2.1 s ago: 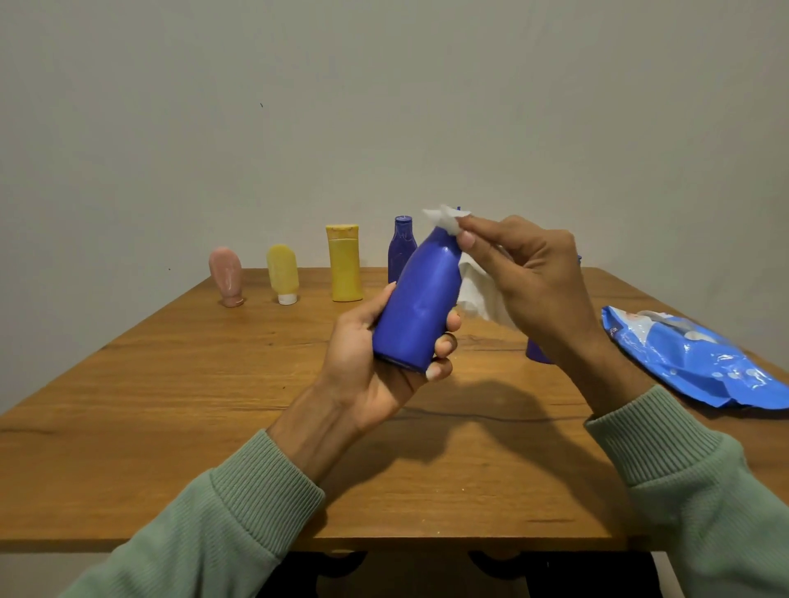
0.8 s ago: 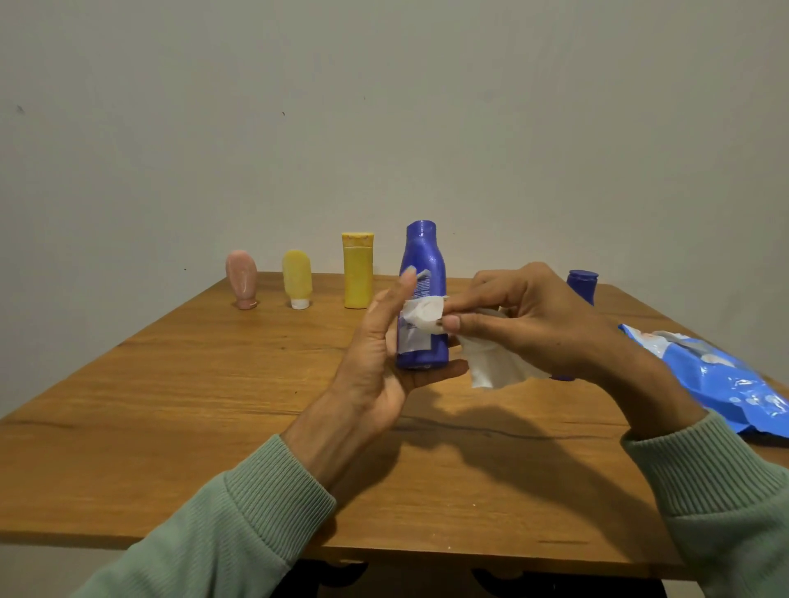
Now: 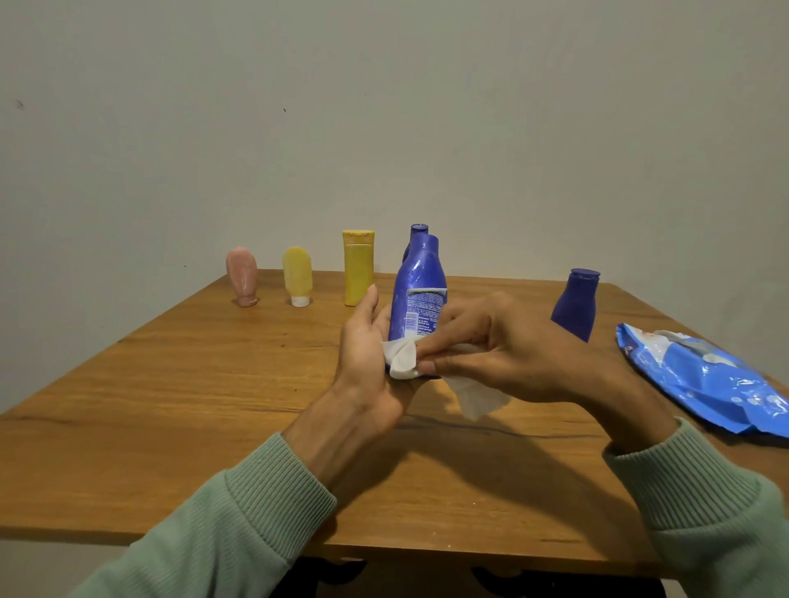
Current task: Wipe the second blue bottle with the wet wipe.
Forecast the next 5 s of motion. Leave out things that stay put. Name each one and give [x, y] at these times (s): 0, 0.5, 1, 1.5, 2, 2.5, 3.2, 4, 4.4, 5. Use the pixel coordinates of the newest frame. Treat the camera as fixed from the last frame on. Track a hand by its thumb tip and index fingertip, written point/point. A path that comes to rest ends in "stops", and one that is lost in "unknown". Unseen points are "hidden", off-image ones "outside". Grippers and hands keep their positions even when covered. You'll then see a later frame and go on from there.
blue bottle with label: [418, 306] [422, 308] [426, 307] [427, 305] [448, 324] [455, 334] [450, 319] [445, 313] [419, 305] [418, 306]
white wet wipe: [438, 367] [428, 348] [432, 354] [440, 355] [478, 306] [482, 317] [494, 284] [495, 279] [470, 316] [462, 348]
left hand: [381, 286]/[433, 296] [366, 271]/[445, 291] [384, 283]/[444, 299] [410, 291]/[453, 298] [430, 288]/[477, 315] [438, 293]/[465, 315] [429, 286]/[484, 312] [442, 294]/[499, 318] [408, 287]/[456, 299] [402, 296]/[440, 300]
right hand: [423, 363]/[398, 337] [408, 330]/[396, 308] [404, 333]/[395, 312] [420, 344]/[405, 323] [467, 265]/[464, 245] [464, 274]/[454, 263] [485, 249]/[476, 231] [493, 247]/[483, 216] [456, 279]/[436, 265] [439, 324]/[422, 308]

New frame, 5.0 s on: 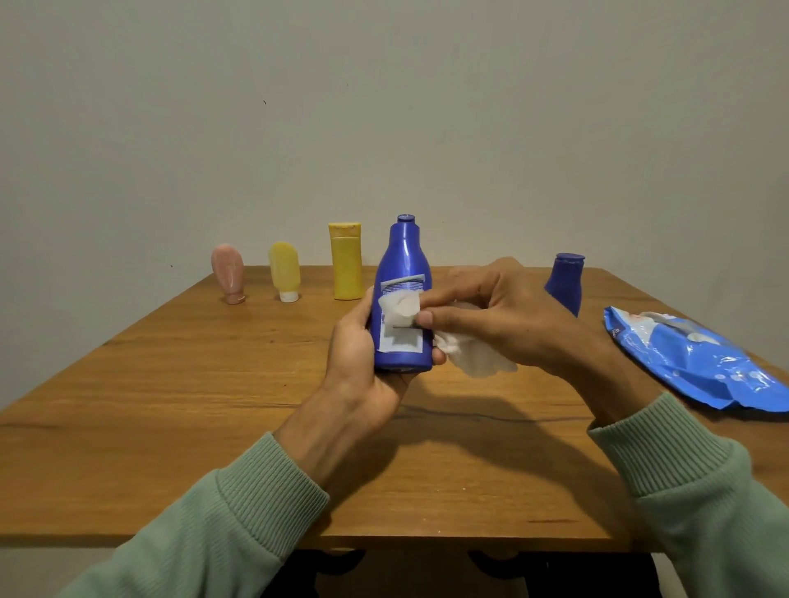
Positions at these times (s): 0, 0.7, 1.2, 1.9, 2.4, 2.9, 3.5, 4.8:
blue bottle with label: [403, 296] [418, 300] [435, 317] [389, 290] [398, 299] [406, 299] [395, 299] [366, 296]
white wet wipe: [446, 337] [439, 338] [465, 289] [438, 356] [447, 358] [447, 315] [444, 317] [397, 329]
left hand: [386, 287]/[425, 289] [392, 283]/[426, 286] [408, 278]/[440, 299] [357, 270]/[422, 283] [368, 277]/[425, 286] [376, 274]/[428, 275] [362, 273]/[418, 280] [365, 269]/[402, 277]
right hand: [423, 313]/[406, 297] [410, 309]/[398, 285] [457, 244]/[452, 227] [401, 329]/[391, 314] [417, 344]/[398, 326] [426, 277]/[421, 263] [423, 284]/[412, 267] [382, 291]/[379, 270]

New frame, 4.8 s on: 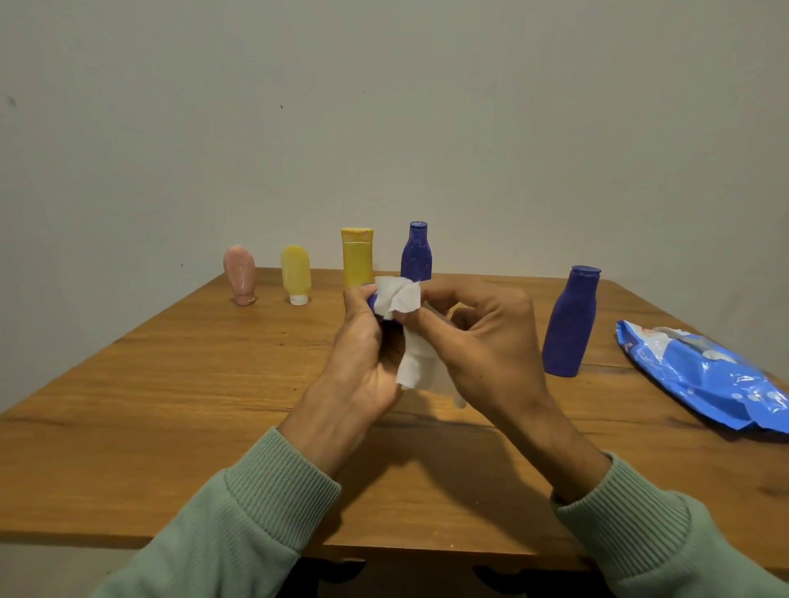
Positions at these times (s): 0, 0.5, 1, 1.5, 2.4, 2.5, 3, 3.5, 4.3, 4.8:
blue bottle with label: [381, 303] [401, 298] [393, 291] [396, 289] [386, 295] [379, 295] [383, 296] [388, 293] [432, 302] [441, 311]
white wet wipe: [415, 339] [442, 321] [442, 322] [414, 375] [424, 332] [417, 336] [424, 334] [455, 315] [468, 313] [484, 301]
left hand: [381, 276]/[417, 285] [389, 275]/[412, 279] [379, 270]/[402, 275] [372, 268]/[403, 282] [379, 271]/[407, 280] [381, 273]/[407, 283] [378, 272]/[406, 283] [420, 277]/[399, 271] [468, 332]/[436, 265] [403, 245]/[470, 277]
right hand: [401, 300]/[399, 279] [431, 273]/[443, 257] [432, 278]/[437, 261] [379, 341]/[372, 323] [412, 293]/[412, 267] [399, 299]/[399, 274] [406, 296]/[412, 273] [439, 272]/[444, 259] [450, 269]/[457, 257] [470, 250]/[474, 241]

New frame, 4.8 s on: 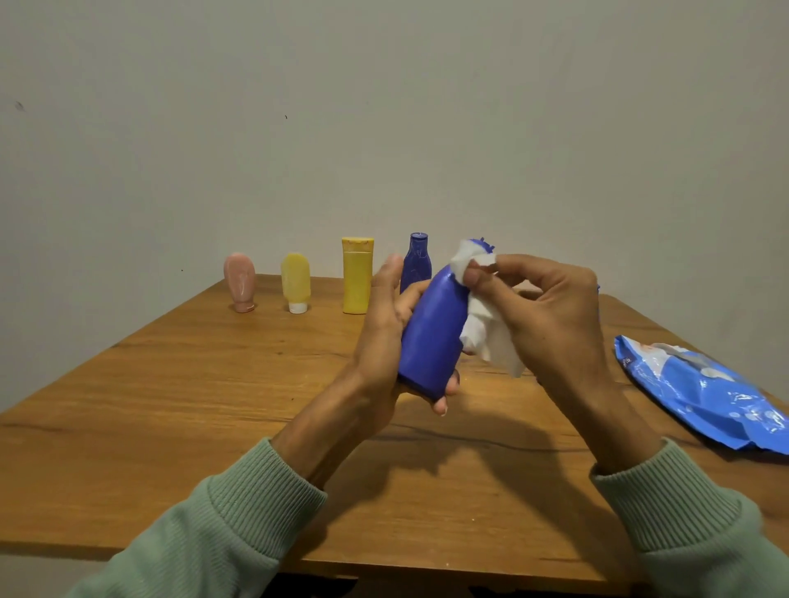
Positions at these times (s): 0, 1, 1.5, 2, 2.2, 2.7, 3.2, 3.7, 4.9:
blue bottle with label: [440, 323] [414, 309] [427, 303] [429, 312] [432, 303] [425, 314] [437, 324] [424, 316] [430, 321]
white wet wipe: [483, 314] [495, 337] [494, 316] [495, 320] [531, 290] [491, 331] [497, 323] [501, 333] [498, 330]
left hand: [403, 257]/[470, 290] [441, 332]/[430, 285] [440, 340]/[452, 289] [432, 347]/[458, 292] [441, 340]/[462, 288] [431, 343]/[454, 289] [441, 354]/[468, 300] [431, 345]/[455, 291] [431, 355]/[456, 297]
right hand: [470, 264]/[474, 254] [465, 298]/[449, 289] [468, 267]/[459, 251] [471, 280]/[463, 266] [507, 240]/[503, 229] [447, 291]/[452, 272] [459, 272]/[466, 263] [464, 291]/[464, 274] [458, 289]/[453, 272]

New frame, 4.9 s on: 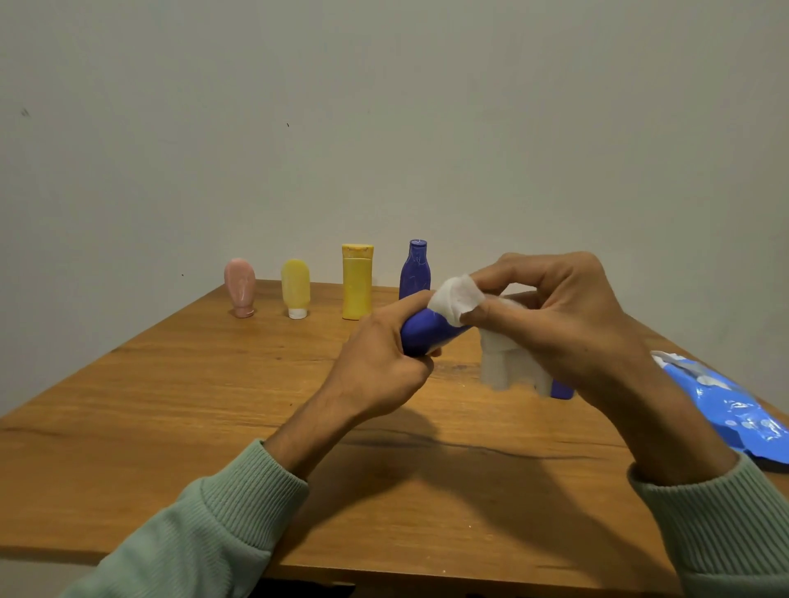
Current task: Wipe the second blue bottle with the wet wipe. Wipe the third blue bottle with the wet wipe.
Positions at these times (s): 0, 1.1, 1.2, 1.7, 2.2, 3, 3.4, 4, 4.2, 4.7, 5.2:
blue bottle with label: [428, 328] [438, 306] [436, 302] [418, 307] [414, 299] [492, 328] [493, 332] [494, 335] [493, 334] [478, 314] [478, 314]
white wet wipe: [494, 338] [490, 317] [502, 306] [488, 315] [491, 399] [530, 401] [525, 405] [523, 404] [523, 403] [409, 359] [395, 329]
left hand: [429, 361]/[454, 305] [434, 348]/[416, 285] [433, 346]/[414, 283] [445, 295]/[448, 287] [427, 291]/[429, 279] [501, 333]/[487, 304] [502, 341]/[488, 312] [506, 348]/[490, 316] [493, 353]/[482, 313] [401, 309]/[393, 298] [401, 294]/[397, 282]
right hand: [456, 297]/[450, 281] [468, 288]/[470, 272] [486, 265]/[490, 249] [474, 268]/[473, 252] [449, 380]/[441, 377] [498, 364]/[497, 358] [495, 370]/[496, 361] [493, 370]/[493, 362] [492, 373]/[493, 362] [397, 331]/[399, 313] [399, 314]/[401, 296]

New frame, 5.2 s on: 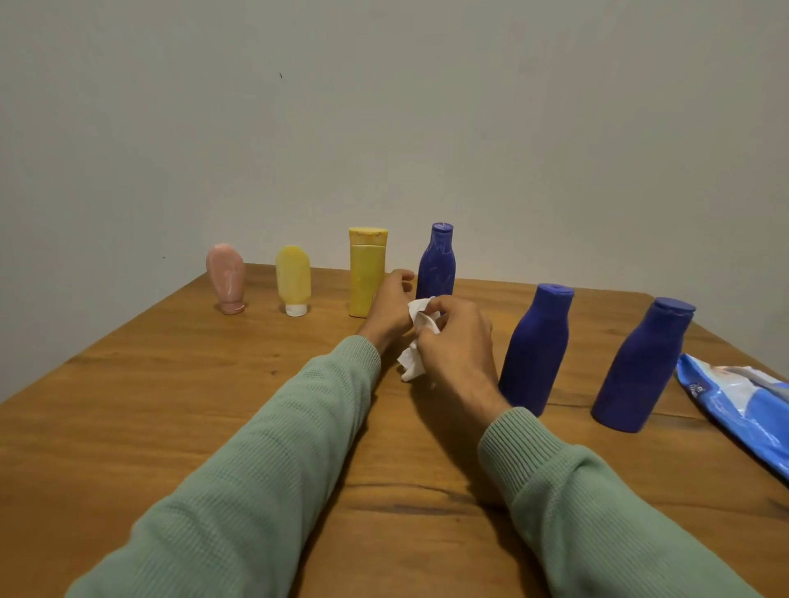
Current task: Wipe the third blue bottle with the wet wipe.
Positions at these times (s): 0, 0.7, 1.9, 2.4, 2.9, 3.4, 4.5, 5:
blue bottle with white marks: [436, 268] [423, 266] [426, 366] [440, 365] [450, 375] [447, 363] [448, 366] [450, 369]
white wet wipe: [417, 339] [411, 348] [498, 516] [483, 537] [475, 471] [446, 508] [520, 459] [502, 442]
left hand: [421, 290]/[415, 275] [429, 295]/[422, 285] [387, 350]/[446, 364] [410, 354]/[462, 354] [410, 371]/[482, 397] [413, 370]/[475, 385] [407, 356]/[475, 353] [406, 357]/[467, 357]
right hand: [423, 320]/[425, 297] [420, 323]/[421, 295] [472, 475]/[457, 426] [451, 515]/[407, 473] [451, 438]/[437, 414] [411, 461]/[394, 420] [491, 411]/[475, 390] [478, 401]/[471, 370]

